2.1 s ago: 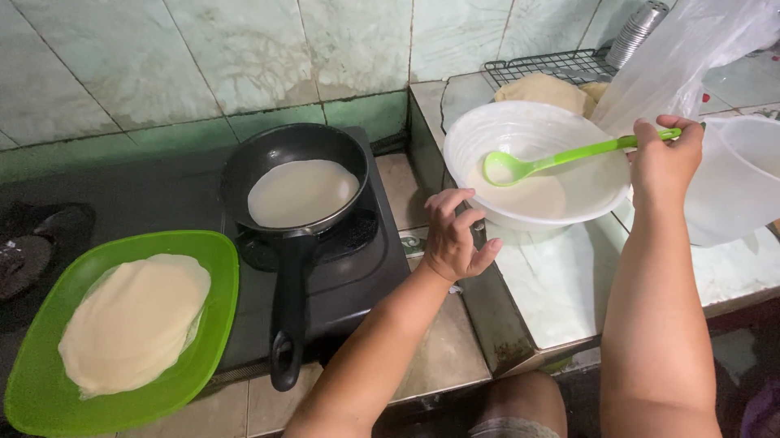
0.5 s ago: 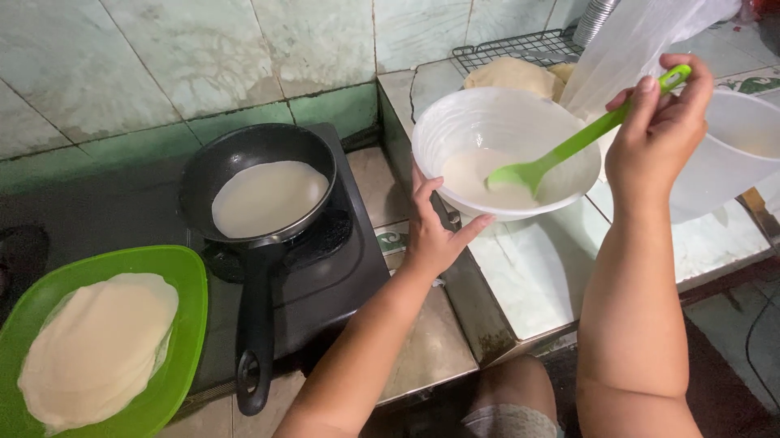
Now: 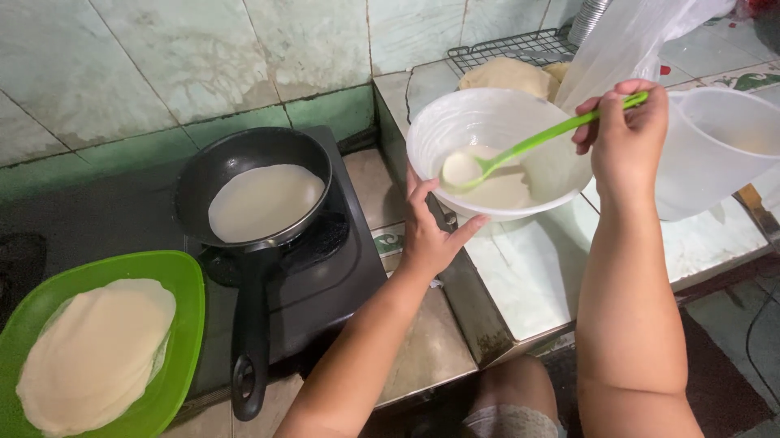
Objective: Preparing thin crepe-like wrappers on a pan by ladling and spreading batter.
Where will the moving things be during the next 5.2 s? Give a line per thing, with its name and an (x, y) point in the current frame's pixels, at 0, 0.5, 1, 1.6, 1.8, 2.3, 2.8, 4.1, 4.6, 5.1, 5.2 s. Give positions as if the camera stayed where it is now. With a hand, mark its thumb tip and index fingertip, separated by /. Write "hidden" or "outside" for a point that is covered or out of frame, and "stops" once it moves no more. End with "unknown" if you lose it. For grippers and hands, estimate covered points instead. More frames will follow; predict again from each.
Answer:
green plastic ladle: (534, 142) (557, 109) (518, 131) (525, 122) (523, 125) (522, 131) (555, 152) (555, 123) (575, 134) (537, 155) (545, 148)
white plastic batter bowl: (501, 156) (501, 155) (500, 156) (498, 156) (498, 155) (501, 156) (499, 155) (500, 155) (497, 147) (482, 142) (485, 145)
left hand: (484, 217)/(434, 180) (483, 217)/(433, 181) (483, 217)/(433, 181) (483, 217)/(434, 180) (482, 216)/(434, 180) (483, 217)/(437, 180) (483, 217)/(437, 182) (485, 220)/(437, 184) (488, 223)/(447, 197) (480, 213)/(437, 189) (481, 213)/(435, 188)
right hand: (610, 94)/(622, 87) (645, 83)/(651, 85) (546, 109)/(554, 104) (583, 97)/(590, 103) (563, 106)/(589, 109) (559, 104)/(587, 106) (606, 94)/(626, 95) (609, 88)/(625, 90) (634, 88)/(649, 85) (607, 106)/(619, 107) (618, 101)/(629, 103)

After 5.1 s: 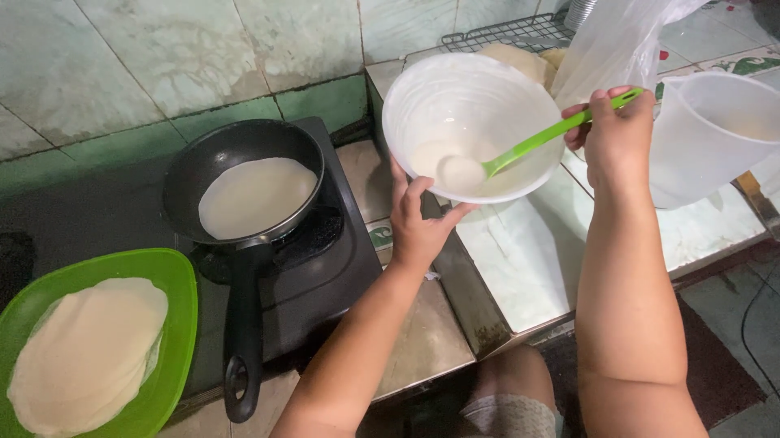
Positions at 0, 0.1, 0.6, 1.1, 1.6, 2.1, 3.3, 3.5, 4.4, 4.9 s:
green plastic ladle: (531, 142) (540, 135) (572, 120) (574, 110) (560, 113) (546, 140) (556, 121) (551, 134) (548, 101) (559, 128)
white plastic batter bowl: (474, 130) (478, 133) (496, 141) (498, 142) (501, 141) (482, 133) stops
left hand: (474, 204)/(429, 180) (474, 204)/(427, 178) (476, 208)/(427, 171) (479, 210)/(429, 171) (487, 216)/(435, 180) (481, 210)/(433, 185) stops
right hand: (604, 90)/(615, 91) (614, 85)/(626, 87) (658, 71)/(667, 73) (665, 64)/(674, 60) (614, 71)/(623, 73) (604, 85)/(616, 82) (610, 76)/(626, 77) (605, 80)/(616, 84) (619, 79)/(633, 81) (616, 84)/(624, 85)

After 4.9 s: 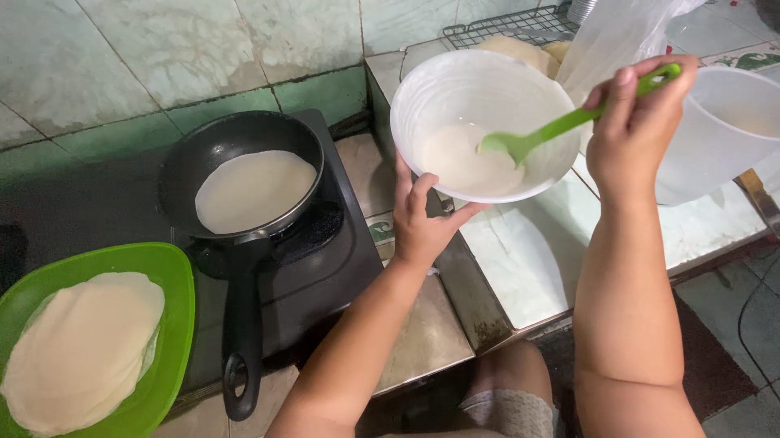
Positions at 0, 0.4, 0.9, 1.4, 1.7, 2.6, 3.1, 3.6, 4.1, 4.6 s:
green plastic ladle: (567, 123) (528, 133) (570, 95) (571, 121) (556, 128) (523, 134) stops
white plastic batter bowl: (485, 128) (483, 128) (497, 133) (504, 137) (506, 136) stops
left hand: (484, 201)/(433, 174) (484, 199)/(430, 172) (484, 204)/(431, 172) (484, 205)/(436, 168) (465, 198)/(427, 166) (194, 308)/(253, 305) (242, 278)/(268, 277) (246, 275)/(259, 283) (248, 277)/(256, 284) (247, 281)/(253, 289)
right hand: (626, 78)/(635, 79) (602, 81)/(609, 85) (663, 71)/(670, 67) (650, 64)/(659, 59) (643, 70)/(641, 72) (616, 87)/(593, 94) (625, 88)/(601, 93) (629, 85)/(597, 91) (628, 86)/(589, 93) (621, 88)/(585, 95)

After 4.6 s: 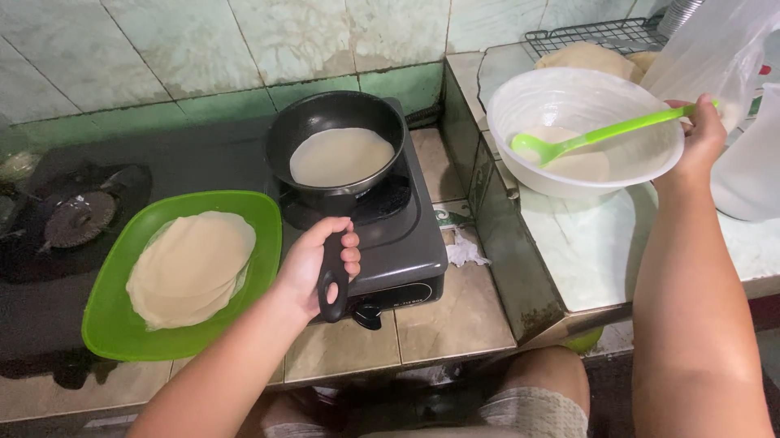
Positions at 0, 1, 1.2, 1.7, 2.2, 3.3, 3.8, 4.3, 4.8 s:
green plastic ladle: (597, 135) (606, 135) (605, 135) (604, 136) (604, 135) (617, 132) (662, 105) (681, 135) (631, 141)
left hand: (343, 220)/(345, 229) (374, 263)/(367, 267) (378, 267)/(370, 272) (385, 270)/(377, 276) (376, 263)/(369, 269) (332, 223)/(348, 234) (377, 318)/(393, 312) (422, 326)/(425, 323) (407, 321)/(411, 319)
right hand: (712, 98)/(671, 103) (715, 100)/(671, 104) (715, 101)/(671, 104) (717, 100)/(671, 104) (714, 100)/(670, 104) (711, 102)/(700, 99) (750, 86)/(737, 87) (770, 81)/(757, 87) (727, 90)/(722, 89)

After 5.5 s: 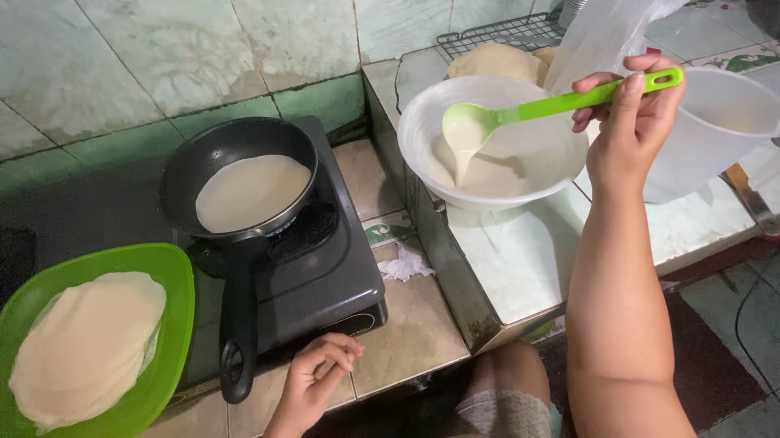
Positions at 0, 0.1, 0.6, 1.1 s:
green plastic ladle: (548, 106) (545, 106) (538, 115) (549, 123)
left hand: (349, 365)/(347, 367) (351, 366)/(347, 371) (354, 364)/(348, 367) (421, 275)/(425, 278)
right hand: (637, 76)/(631, 73) (634, 81)/(631, 76) (589, 84)/(581, 87) (633, 85)/(600, 97)

